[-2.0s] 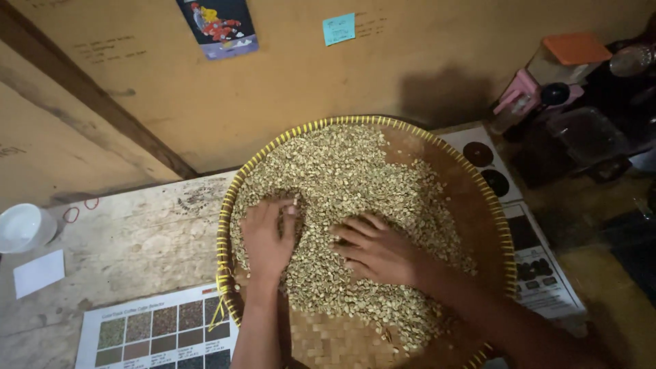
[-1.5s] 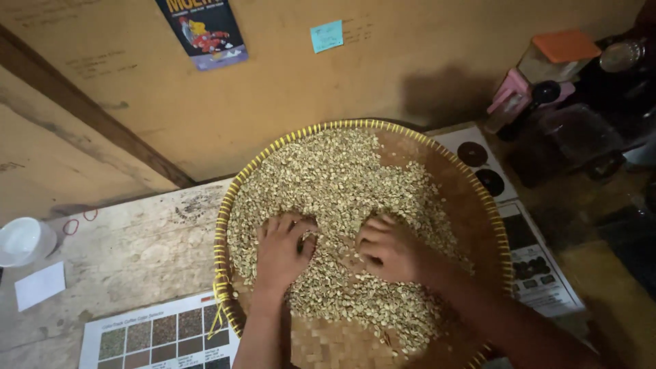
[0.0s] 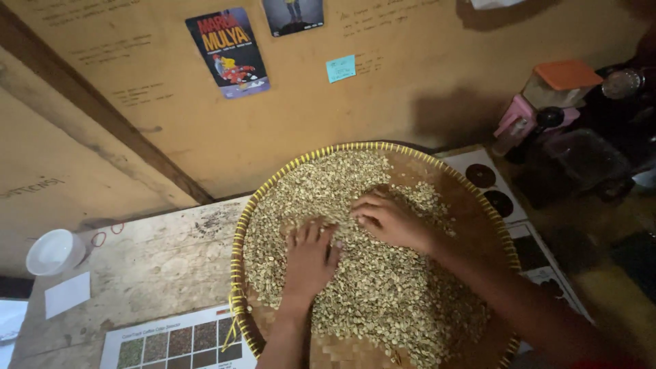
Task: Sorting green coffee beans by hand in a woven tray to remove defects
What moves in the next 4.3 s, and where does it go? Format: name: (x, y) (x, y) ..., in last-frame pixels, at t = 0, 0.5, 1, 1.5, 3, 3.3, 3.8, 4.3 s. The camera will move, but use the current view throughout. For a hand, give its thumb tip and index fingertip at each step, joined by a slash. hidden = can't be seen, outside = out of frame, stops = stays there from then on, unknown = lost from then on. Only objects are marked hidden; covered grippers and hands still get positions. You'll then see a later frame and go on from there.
left hand: (341, 242)/(335, 230) (349, 256)/(348, 247) (341, 251)/(342, 246) (334, 234)/(336, 224) (315, 247)/(319, 240) (368, 283)/(366, 267) (337, 256)/(338, 251) (338, 257)/(343, 247)
right hand: (361, 220)/(352, 218) (356, 237)/(351, 238) (328, 200)/(317, 177) (363, 275)/(351, 268) (368, 287)/(362, 277) (378, 267)/(375, 261) (392, 287)/(389, 279) (381, 302)/(382, 301)

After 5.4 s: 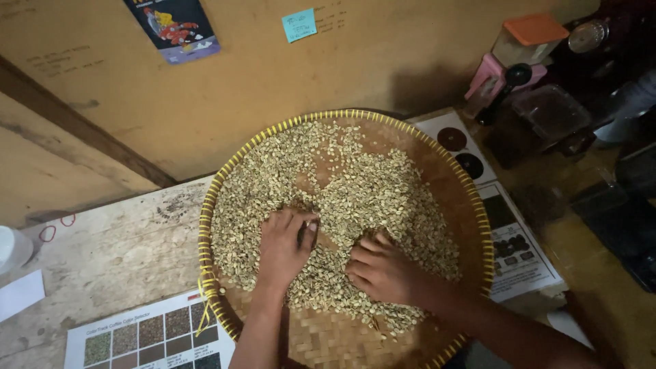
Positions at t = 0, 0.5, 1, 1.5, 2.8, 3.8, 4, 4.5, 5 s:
left hand: (313, 230)/(315, 216) (314, 229)/(316, 216) (309, 230)/(313, 219) (311, 231)/(312, 222) (297, 222)/(299, 211) (273, 218)/(265, 201) (288, 215)/(279, 201) (317, 229)/(314, 212) (341, 250)/(343, 228)
right hand: (347, 275)/(349, 271) (348, 279)/(348, 275) (400, 241)/(402, 242) (588, 190)/(579, 180) (362, 335)/(365, 328) (372, 204)/(377, 173) (354, 210)/(359, 183) (386, 235)/(377, 225) (405, 258)/(412, 212)

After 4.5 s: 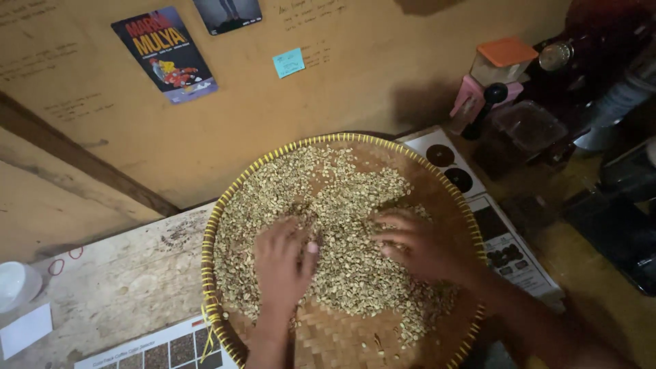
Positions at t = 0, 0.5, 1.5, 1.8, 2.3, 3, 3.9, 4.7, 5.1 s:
pile of green coffee beans: (328, 236) (323, 236) (323, 232) (318, 235) (322, 238) (316, 243) (318, 249) (322, 245) (326, 239)
left hand: (315, 248)/(312, 231) (340, 267)/(341, 245) (293, 244)/(290, 230) (292, 243)/(289, 230) (289, 240)/(288, 230) (285, 236)/(285, 227) (264, 239)/(264, 241) (253, 225)/(253, 225) (220, 241)/(218, 235)
right hand: (383, 250)/(373, 240) (404, 272)/(407, 227) (396, 298)/(400, 300) (390, 239)/(388, 210) (359, 209)/(355, 195) (368, 183)/(365, 163) (270, 220)/(263, 206) (298, 299)/(285, 286) (261, 334)/(261, 323)

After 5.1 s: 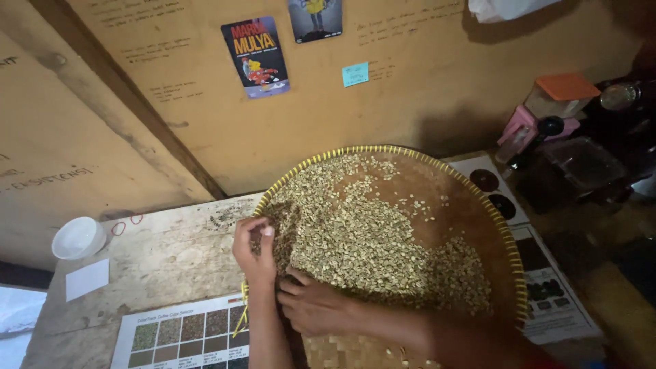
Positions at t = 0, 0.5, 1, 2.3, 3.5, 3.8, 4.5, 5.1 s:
left hand: (269, 228)/(267, 222) (281, 228)/(279, 223) (355, 243)/(354, 230) (362, 260)/(363, 246) (323, 235)/(314, 217) (357, 261)/(357, 239) (301, 231)/(286, 221) (366, 261)/(364, 241)
right hand: (289, 323)/(290, 313) (296, 283)/(294, 262) (376, 262)/(368, 257) (399, 257)/(393, 252) (400, 275)/(396, 272) (400, 275)/(393, 270) (354, 267)/(348, 258) (371, 239)/(370, 234)

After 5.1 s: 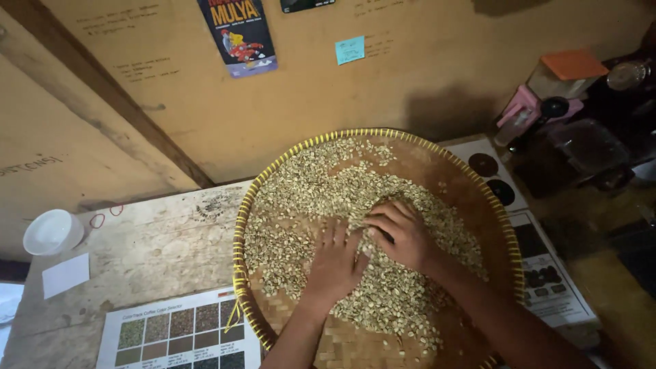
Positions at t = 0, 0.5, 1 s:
left hand: (364, 251)/(361, 230) (303, 212)/(289, 198) (355, 238)/(346, 214)
right hand: (369, 229)/(368, 224) (366, 220)/(371, 192) (371, 218)/(370, 198)

